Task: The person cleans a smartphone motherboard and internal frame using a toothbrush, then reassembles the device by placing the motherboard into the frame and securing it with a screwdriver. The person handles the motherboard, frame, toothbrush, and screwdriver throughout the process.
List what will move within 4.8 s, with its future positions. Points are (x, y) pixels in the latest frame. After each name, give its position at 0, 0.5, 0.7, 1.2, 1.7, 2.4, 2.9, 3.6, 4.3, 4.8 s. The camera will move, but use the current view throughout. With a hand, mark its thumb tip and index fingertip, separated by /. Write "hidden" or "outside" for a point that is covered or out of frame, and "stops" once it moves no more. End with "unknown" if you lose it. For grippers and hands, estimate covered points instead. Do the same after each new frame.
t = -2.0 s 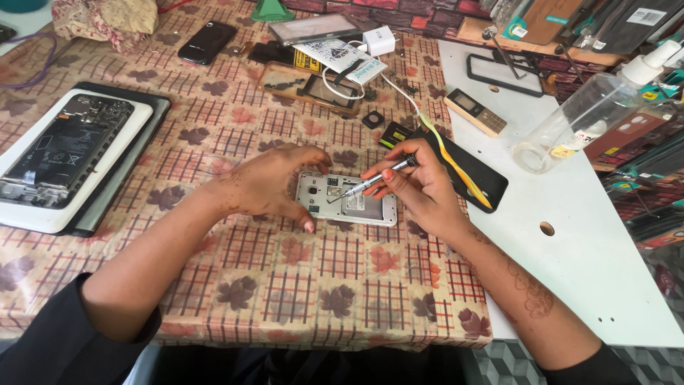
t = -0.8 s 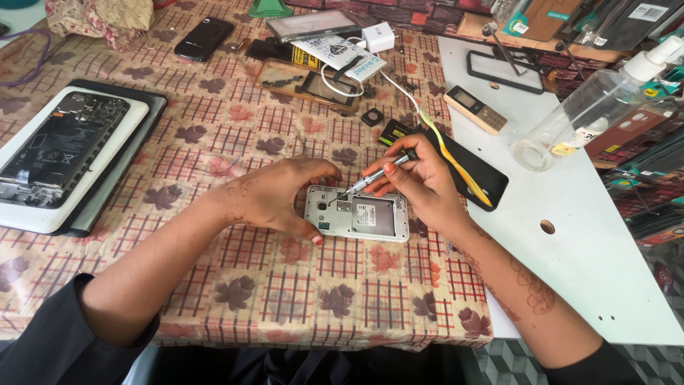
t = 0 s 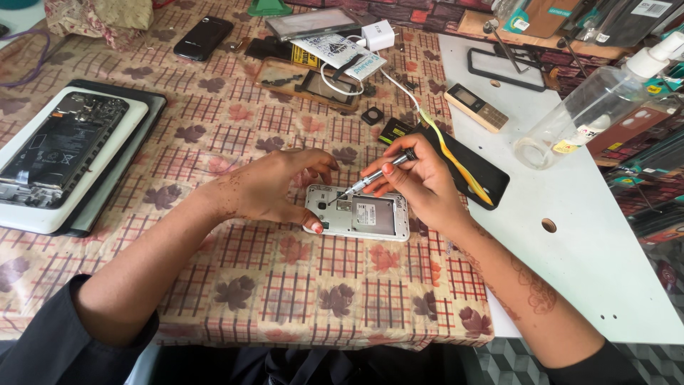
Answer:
silver precision screwdriver with black cap: (374, 176) (366, 184) (356, 194) (352, 161) (341, 175) (340, 174) (344, 170) (341, 166) (340, 178) (335, 178)
left hand: (312, 237)/(332, 167) (312, 238)/(337, 172) (312, 241)/(337, 177) (312, 241)/(334, 184) (311, 240)/(335, 190) (311, 240)/(329, 194) (312, 240)/(321, 204) (313, 238)/(319, 210) stops
right hand: (387, 165)/(388, 155) (374, 182)/(383, 169) (354, 201)/(365, 177) (354, 168)/(369, 128) (336, 184)/(349, 143) (333, 185)/(347, 142) (334, 187)/(360, 132) (343, 184)/(360, 126) (337, 182)/(350, 145) (328, 189)/(342, 149)

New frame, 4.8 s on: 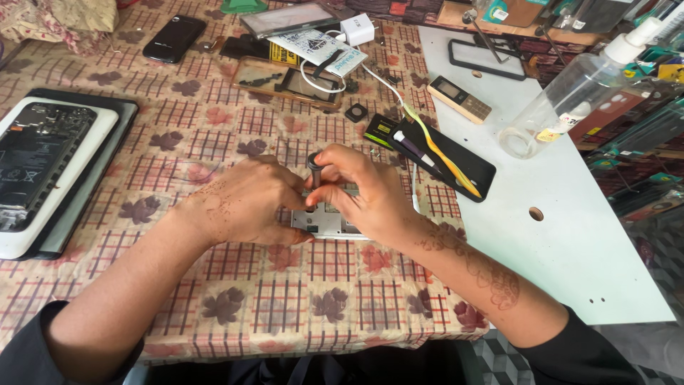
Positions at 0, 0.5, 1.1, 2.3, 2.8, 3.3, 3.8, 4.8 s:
silver precision screwdriver with black cap: (316, 183) (313, 187) (320, 182) (331, 172) (329, 173) (327, 178) (336, 166) (310, 177)
left hand: (300, 246)/(301, 214) (299, 247)/(299, 217) (296, 246)/(296, 218) (299, 240)/(311, 211) (296, 239)/(311, 212) (294, 240)/(303, 213) (300, 225)/(306, 208) (243, 171)/(253, 168)
right hand: (311, 194)/(322, 153) (307, 203)/(315, 167) (313, 200)/(328, 156) (330, 184)/(346, 143) (325, 183)/(344, 143) (316, 195)/(342, 143) (324, 179)/(359, 130) (317, 186)/(312, 172)

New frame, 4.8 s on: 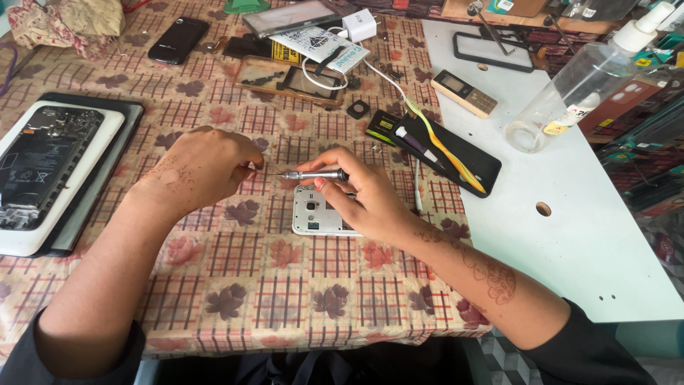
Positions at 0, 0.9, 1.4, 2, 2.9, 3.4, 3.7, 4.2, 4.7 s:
silver precision screwdriver with black cap: (310, 174) (375, 176) (377, 192) (374, 196) (377, 185) (367, 178) stops
left hand: (245, 170)/(255, 167) (273, 198)/(261, 179) (265, 188)/(259, 178) (263, 186)/(263, 177) (304, 244)/(323, 192) (299, 242)/(317, 190) stops
right hand: (317, 184)/(312, 169) (372, 175)/(378, 170) (374, 198)/(373, 187) (373, 203)/(368, 192) (385, 189)/(382, 177) (376, 179)/(378, 165) (373, 184)/(374, 169) stops

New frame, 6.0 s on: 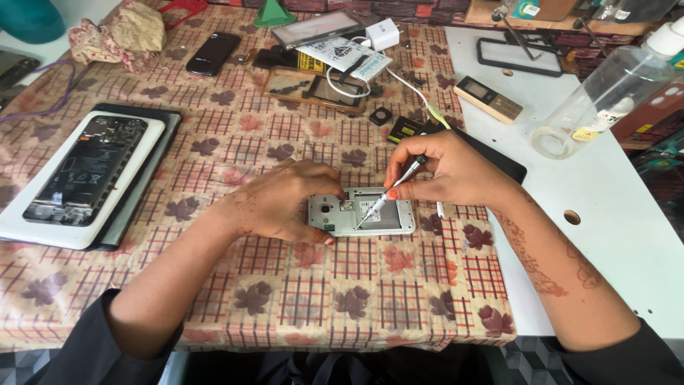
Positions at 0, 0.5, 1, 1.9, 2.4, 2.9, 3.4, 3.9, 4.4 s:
silver precision screwdriver with black cap: (391, 191) (392, 191) (390, 192) (386, 194) (385, 201) (354, 197) (360, 198) (366, 202) (372, 196)

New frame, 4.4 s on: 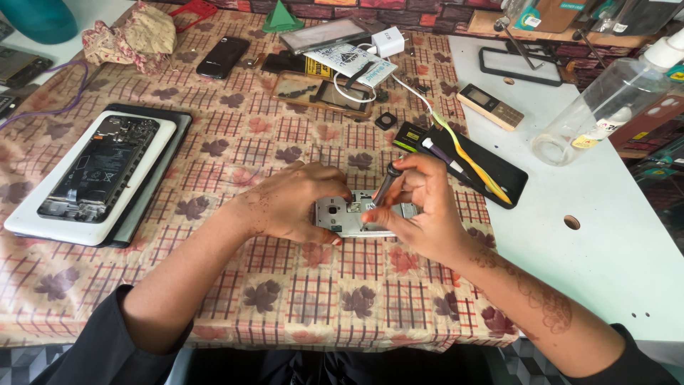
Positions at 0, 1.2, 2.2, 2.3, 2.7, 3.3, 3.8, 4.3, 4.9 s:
silver precision screwdriver with black cap: (379, 197) (367, 203) (379, 194) (376, 194) (384, 188) (339, 226) (355, 207) (447, 151) (427, 156)
left hand: (331, 248)/(345, 198) (329, 247)/(344, 198) (290, 191)/(295, 183) (287, 190)/(295, 182) (291, 208)/(299, 212) (289, 200)/(292, 199) (312, 183)/(313, 173) (350, 244)/(361, 196) (338, 242)/(350, 195)
right hand: (370, 211)/(393, 161) (364, 219)/(380, 174) (364, 220)/(395, 166) (364, 220)/(393, 164) (375, 204)/(405, 163) (343, 237)/(345, 227) (359, 211)/(362, 203) (458, 139)/(456, 131) (432, 147)/(432, 141)

